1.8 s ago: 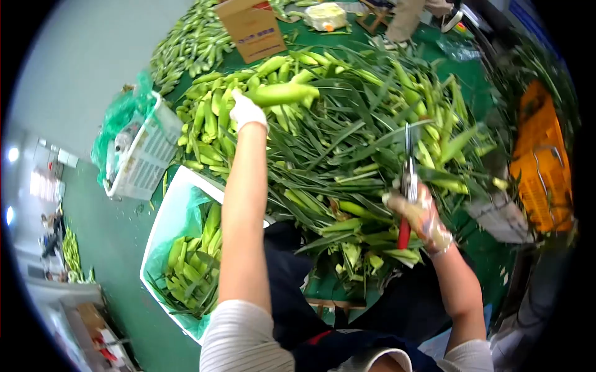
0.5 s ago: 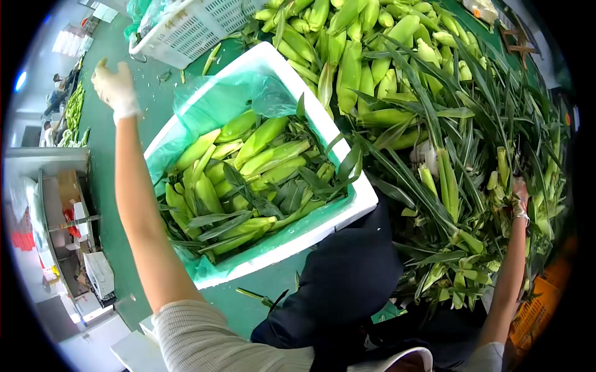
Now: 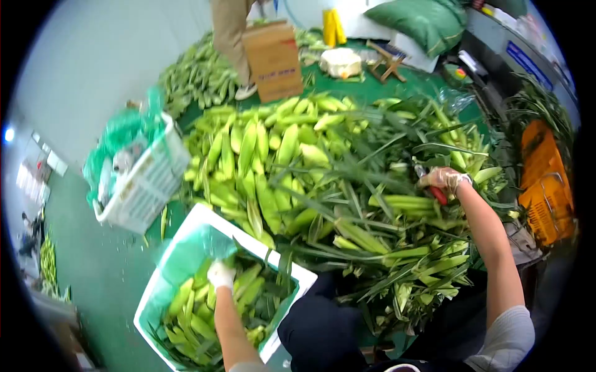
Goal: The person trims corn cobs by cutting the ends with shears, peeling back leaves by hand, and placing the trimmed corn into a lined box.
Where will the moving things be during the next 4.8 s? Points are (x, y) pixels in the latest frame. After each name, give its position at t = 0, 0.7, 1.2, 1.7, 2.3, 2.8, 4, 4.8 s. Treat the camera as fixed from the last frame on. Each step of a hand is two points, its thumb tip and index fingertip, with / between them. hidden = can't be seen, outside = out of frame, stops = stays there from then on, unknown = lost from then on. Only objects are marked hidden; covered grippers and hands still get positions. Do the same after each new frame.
red-handled shears: (428, 181) (437, 240) (486, 212) (435, 232) (469, 212) (448, 240) (460, 243) (467, 227)
green corn cob: hidden (389, 188) (424, 195) (376, 180) (363, 191) (415, 216) (419, 222) (431, 240)
corn husk piece: hidden hidden hidden hidden (430, 169) hidden (429, 194) (429, 194)
left hand: (235, 269)/(218, 257) (403, 152)/(372, 138) (341, 155)/(351, 156) (321, 175)/(328, 167) (300, 158)/(318, 155) (404, 157)/(392, 166) (405, 241)/(415, 207) (445, 231)/(435, 228)
right hand: (419, 185)/(431, 182) (421, 261)/(433, 226) (486, 213)/(474, 213) (427, 238)/(446, 206) (464, 206)/(453, 205) (432, 252)/(434, 229) (451, 259)/(453, 256) (456, 233)/(455, 234)

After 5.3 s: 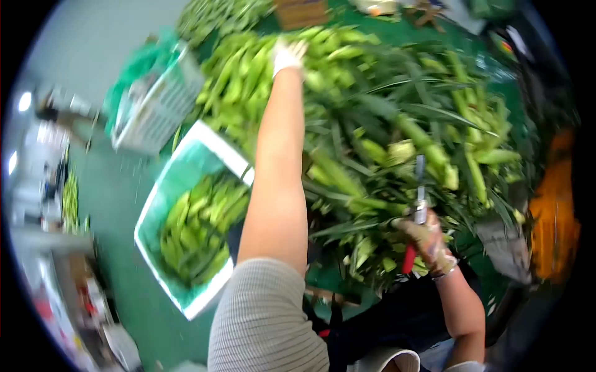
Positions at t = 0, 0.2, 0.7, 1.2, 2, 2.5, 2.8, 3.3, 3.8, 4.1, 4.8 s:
red-handled shears: (419, 216) (414, 206) (398, 220) (413, 214) (447, 198) (465, 229) (453, 217) (422, 206) (418, 188) (415, 192) (433, 188)
green corn cob: hidden hidden hidden hidden (404, 146) (446, 148) (412, 169) (336, 94) (350, 141) (360, 137) (361, 148)
left hand: (278, 42)/(287, 39) (227, 104)/(230, 107) (234, 196)/(230, 190) unknown
right hand: (396, 224)/(407, 214) (397, 216)/(405, 207) (381, 217)/(404, 211) unknown

